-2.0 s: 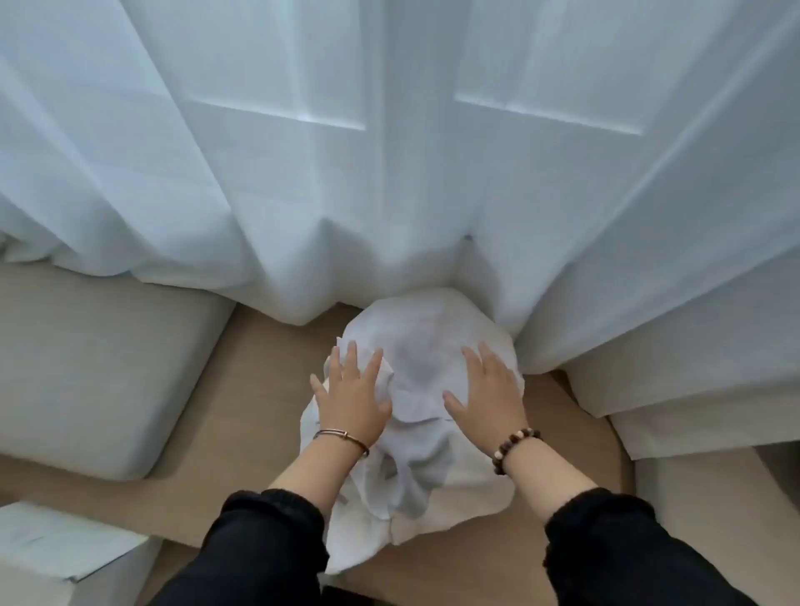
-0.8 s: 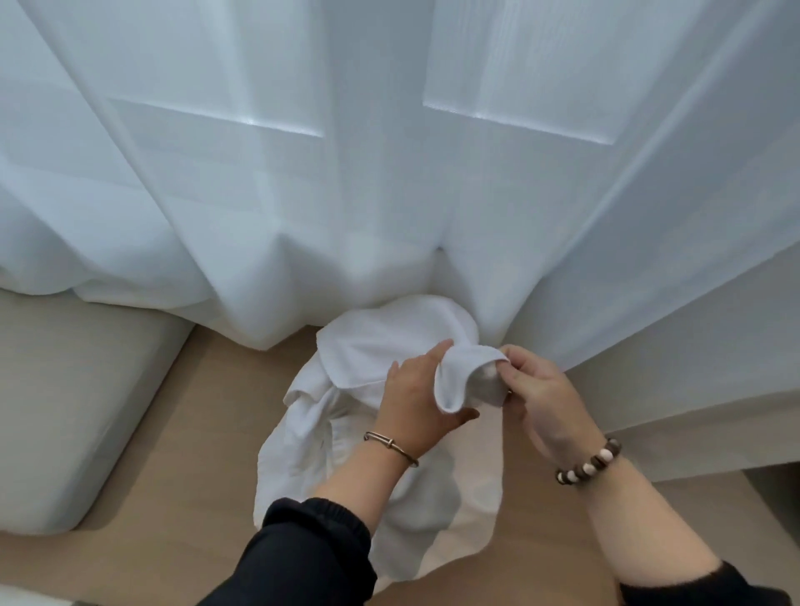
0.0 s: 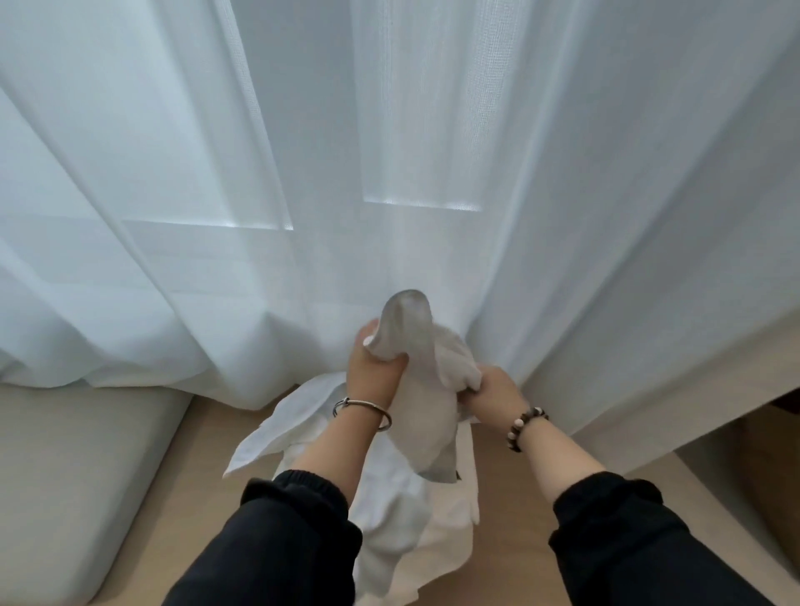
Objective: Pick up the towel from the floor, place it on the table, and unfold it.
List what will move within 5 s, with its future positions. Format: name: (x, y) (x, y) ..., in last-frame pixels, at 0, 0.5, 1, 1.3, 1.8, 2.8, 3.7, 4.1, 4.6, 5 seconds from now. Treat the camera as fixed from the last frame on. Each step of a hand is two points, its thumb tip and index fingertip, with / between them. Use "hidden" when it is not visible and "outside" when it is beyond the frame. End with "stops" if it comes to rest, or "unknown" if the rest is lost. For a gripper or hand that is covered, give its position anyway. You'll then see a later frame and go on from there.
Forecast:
white towel: (422, 381) (546, 455) outside outside hidden hidden hidden hidden hidden hidden
left hand: (411, 352)/(393, 325) (515, 447)/(515, 329) outside outside unknown
right hand: (456, 387)/(455, 392) (522, 374)/(519, 367) outside outside unknown

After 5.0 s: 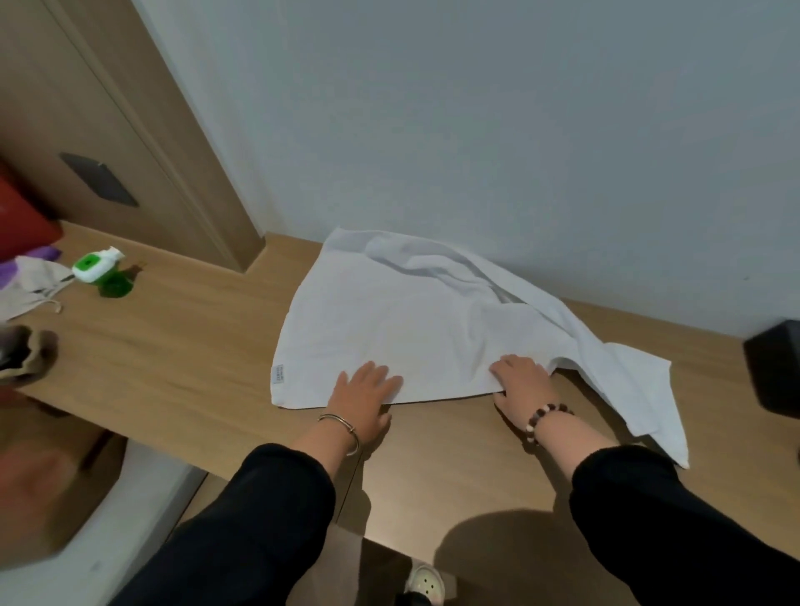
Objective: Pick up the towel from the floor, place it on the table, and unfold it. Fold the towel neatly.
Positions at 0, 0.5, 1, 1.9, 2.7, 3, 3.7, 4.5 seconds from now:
white towel: (469, 331) (443, 378) (406, 374) (398, 369) (398, 378) (395, 389) (404, 380) (414, 377)
left hand: (387, 406)/(396, 376) (353, 364)/(348, 367) (348, 359)/(340, 352) (390, 379)/(401, 359) (438, 413)/(435, 375) (445, 423)/(441, 384) (435, 353)/(431, 321) (454, 361)/(450, 328)
right hand: (498, 386)/(491, 365) (495, 371)/(488, 367) (520, 359)/(532, 313) (459, 390)/(461, 372) (482, 403)/(501, 372) (518, 421)/(533, 388) (483, 348)/(495, 323) (543, 358)/(559, 332)

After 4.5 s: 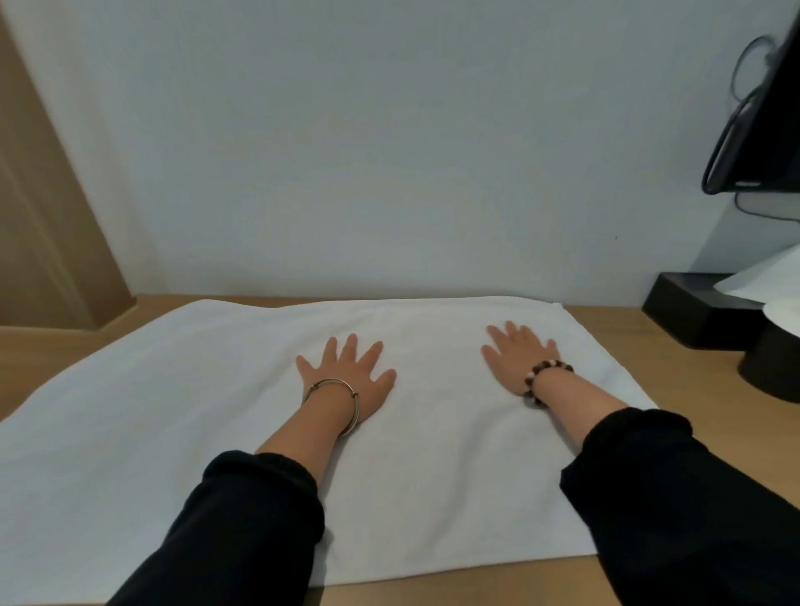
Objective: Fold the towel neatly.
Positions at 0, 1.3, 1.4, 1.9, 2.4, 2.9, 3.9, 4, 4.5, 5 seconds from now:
white towel: (344, 412) (342, 399) (342, 398) (322, 393) (332, 402) (324, 399) stops
left hand: (389, 368)/(378, 338) (129, 335)/(112, 322) (150, 316)/(128, 317) (207, 341)/(205, 322) (127, 315)/(111, 322) (136, 302)/(149, 298) (135, 328)/(145, 323) (151, 332)/(155, 332) (171, 359)/(175, 335) (182, 359)/(184, 344)
right hand: (484, 347)/(490, 325) (271, 349)/(274, 326) (271, 349)/(275, 326) (263, 352)/(262, 329) (259, 355)/(259, 331) (263, 350)/(262, 328) stops

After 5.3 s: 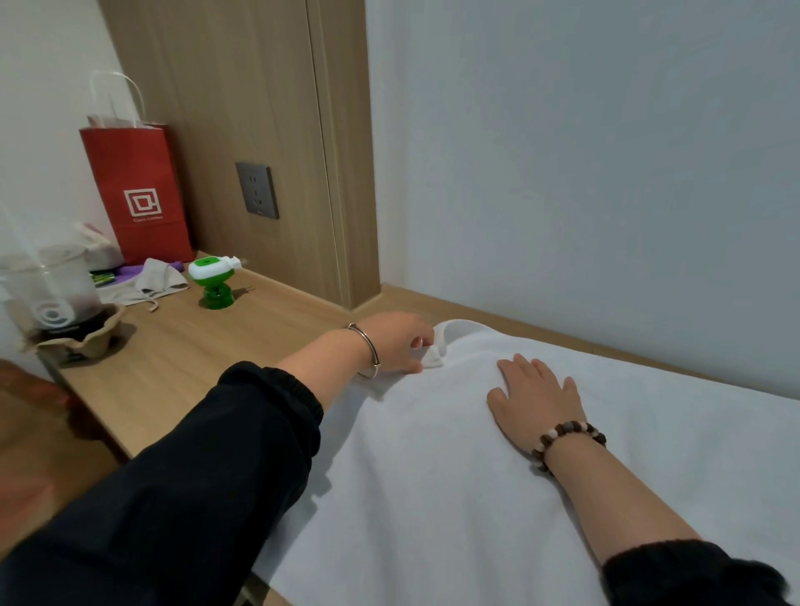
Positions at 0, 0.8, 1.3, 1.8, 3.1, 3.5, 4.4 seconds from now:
white towel: (560, 467) (562, 477) (584, 527) (589, 525) outside (600, 601) (659, 585)
left hand: (420, 362)/(419, 351) (401, 372)/(397, 337) (323, 455)/(329, 407) (219, 450)/(210, 454) (511, 507)/(497, 459) (530, 485)/(520, 450) (630, 482)/(621, 466)
right hand: (499, 382)/(500, 354) (474, 392)/(476, 361) (391, 501)/(409, 442) (361, 520)/(372, 459) (706, 533)/(692, 512) (697, 525)/(670, 465) (748, 522)/(731, 462)

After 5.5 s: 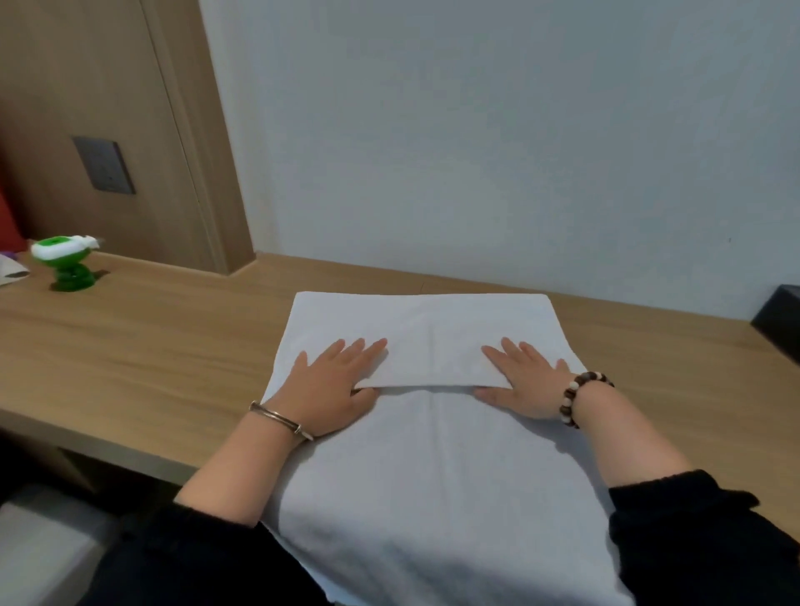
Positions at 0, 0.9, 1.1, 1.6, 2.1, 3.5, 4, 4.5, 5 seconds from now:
white towel: (431, 419) (438, 384) (439, 398) (450, 427) (449, 373) (453, 375) (450, 377) (451, 373) (453, 407)
left hand: (370, 385)/(384, 344) (356, 281)/(397, 266) (353, 272)/(403, 256) (400, 425)/(396, 377) (413, 357)/(402, 329) (396, 350)/(404, 345) (375, 391)/(388, 390) (365, 380)/(381, 368) (363, 449)/(385, 429)
right hand: (475, 386)/(484, 346) (519, 292)/(500, 283) (543, 282)/(517, 275) (481, 443)/(490, 385) (479, 368)/(487, 334) (529, 364)/(504, 358) (521, 376)/(494, 346) (545, 368)/(523, 352) (576, 443)/(545, 412)

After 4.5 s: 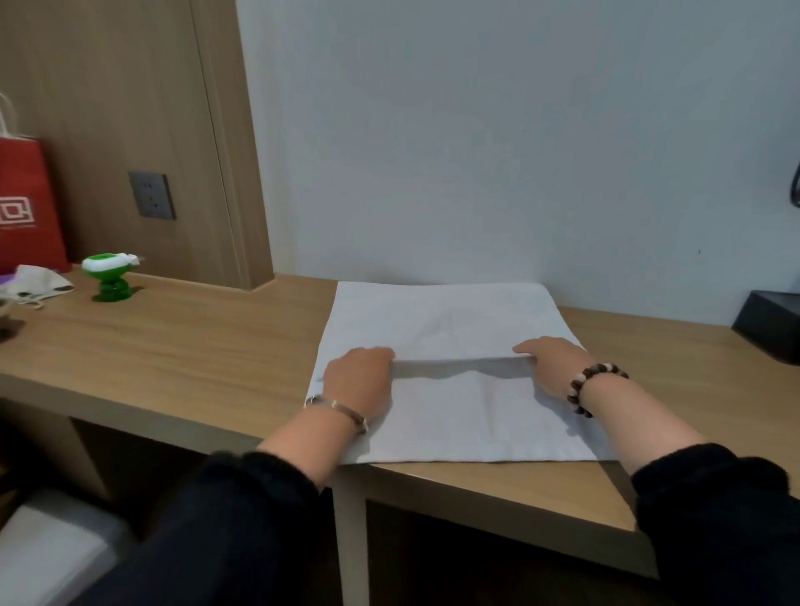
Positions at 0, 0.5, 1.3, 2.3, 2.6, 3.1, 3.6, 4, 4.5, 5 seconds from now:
white towel: (452, 362) (455, 379) (457, 339) (460, 342) (463, 345) (463, 343) (463, 348) stops
left hand: (375, 365)/(390, 357) (375, 414)/(394, 401) (383, 364)/(395, 343) (383, 375)/(388, 385) (384, 378)/(394, 365) (425, 382)/(436, 376) (431, 394)/(430, 408) (436, 411)/(423, 427) (444, 414)/(436, 419) (453, 383)/(430, 408)
right hand: (538, 356)/(518, 347) (565, 407)/(538, 387) (576, 343)/(550, 334) (498, 370)/(477, 353) (499, 397)/(474, 376) (478, 396)/(471, 395) (480, 400)/(478, 408) (491, 400)/(484, 407) (474, 414)/(480, 417) (480, 413)/(484, 412)

